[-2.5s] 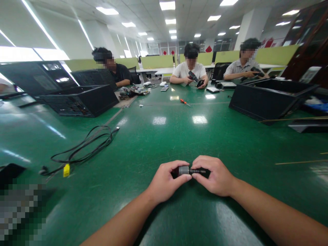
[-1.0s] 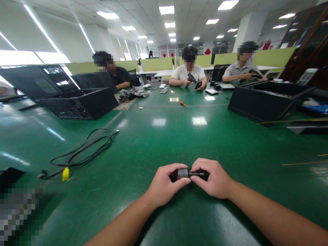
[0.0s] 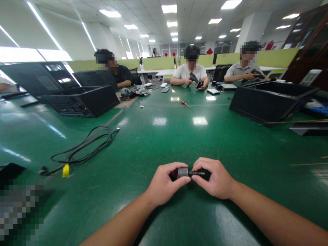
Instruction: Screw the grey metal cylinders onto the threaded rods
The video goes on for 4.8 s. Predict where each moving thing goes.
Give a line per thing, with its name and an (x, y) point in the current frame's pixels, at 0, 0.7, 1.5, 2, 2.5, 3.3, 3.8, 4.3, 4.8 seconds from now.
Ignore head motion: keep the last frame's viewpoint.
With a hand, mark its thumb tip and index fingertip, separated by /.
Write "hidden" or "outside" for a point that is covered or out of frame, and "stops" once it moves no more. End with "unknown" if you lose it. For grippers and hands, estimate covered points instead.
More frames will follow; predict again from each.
metal rod with grey cylinder: (186, 173) (185, 172) (184, 172) (184, 171) (183, 171) (183, 170) (182, 169) stops
left hand: (190, 179)/(189, 170) (189, 178)/(188, 169) (188, 178)/(188, 169) (188, 177)/(187, 168) (187, 177)/(186, 168) (187, 176)/(186, 168) (186, 174)/(185, 167) (185, 172)/(184, 166) (185, 171)/(184, 165)
right hand: (194, 177)/(194, 176) (195, 177)/(195, 176) (195, 177)/(195, 175) (196, 176)/(195, 175) (196, 176)/(196, 175) (196, 175)/(196, 174) (197, 174)/(197, 174) stops

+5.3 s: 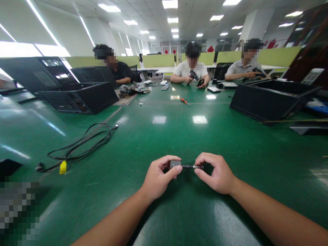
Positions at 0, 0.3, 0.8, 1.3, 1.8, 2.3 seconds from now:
metal rod with grey cylinder: (178, 165) (178, 165) (178, 164) (177, 164) (177, 163) (171, 154)
black coil spring: (198, 167) (199, 167) (200, 166) (200, 166) (202, 164) (213, 148)
left hand: (183, 168)/(181, 162) (182, 166)/(181, 162) (181, 166)/(180, 161) (181, 166)/(180, 161) (180, 164)/(180, 160) (173, 156)/(168, 153)
right hand: (196, 170)/(197, 170) (196, 170)/(197, 171) (197, 170)/(197, 170) (198, 169)/(198, 170) (200, 165)/(201, 167) (215, 143)/(211, 148)

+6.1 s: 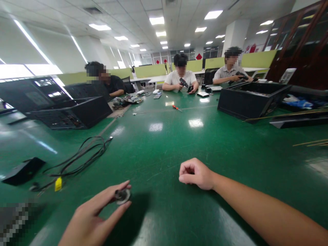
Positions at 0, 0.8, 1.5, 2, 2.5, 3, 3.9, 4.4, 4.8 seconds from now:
metal rod with grey cylinder: (122, 196) (171, 175) (172, 173) stops
black coil spring: (118, 195) (179, 173) (180, 172) stops
left hand: (137, 199)/(137, 177) (176, 180)/(175, 166) (175, 178)/(174, 171) stops
right hand: (179, 181)/(183, 180) (182, 180)/(179, 170) (180, 178)/(176, 173) (179, 177)/(176, 175) (180, 177)/(177, 176) stops

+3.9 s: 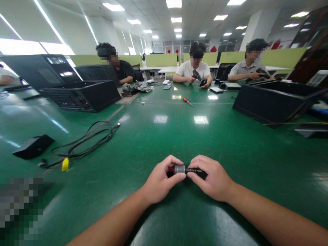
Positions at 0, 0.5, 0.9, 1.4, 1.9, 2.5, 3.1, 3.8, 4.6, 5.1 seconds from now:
black coil spring: (192, 170) (192, 170) (192, 170) (192, 170) (193, 170) (193, 170) (193, 169) (194, 168) (196, 166) (197, 166)
right hand: (190, 174)/(189, 173) (190, 174)/(189, 173) (190, 174)/(189, 173) (190, 174)/(190, 173) (191, 174)/(190, 173) (192, 174)/(191, 173) (192, 173)/(192, 173) (193, 172)/(193, 172) (196, 170)/(194, 170) (196, 170)/(196, 170)

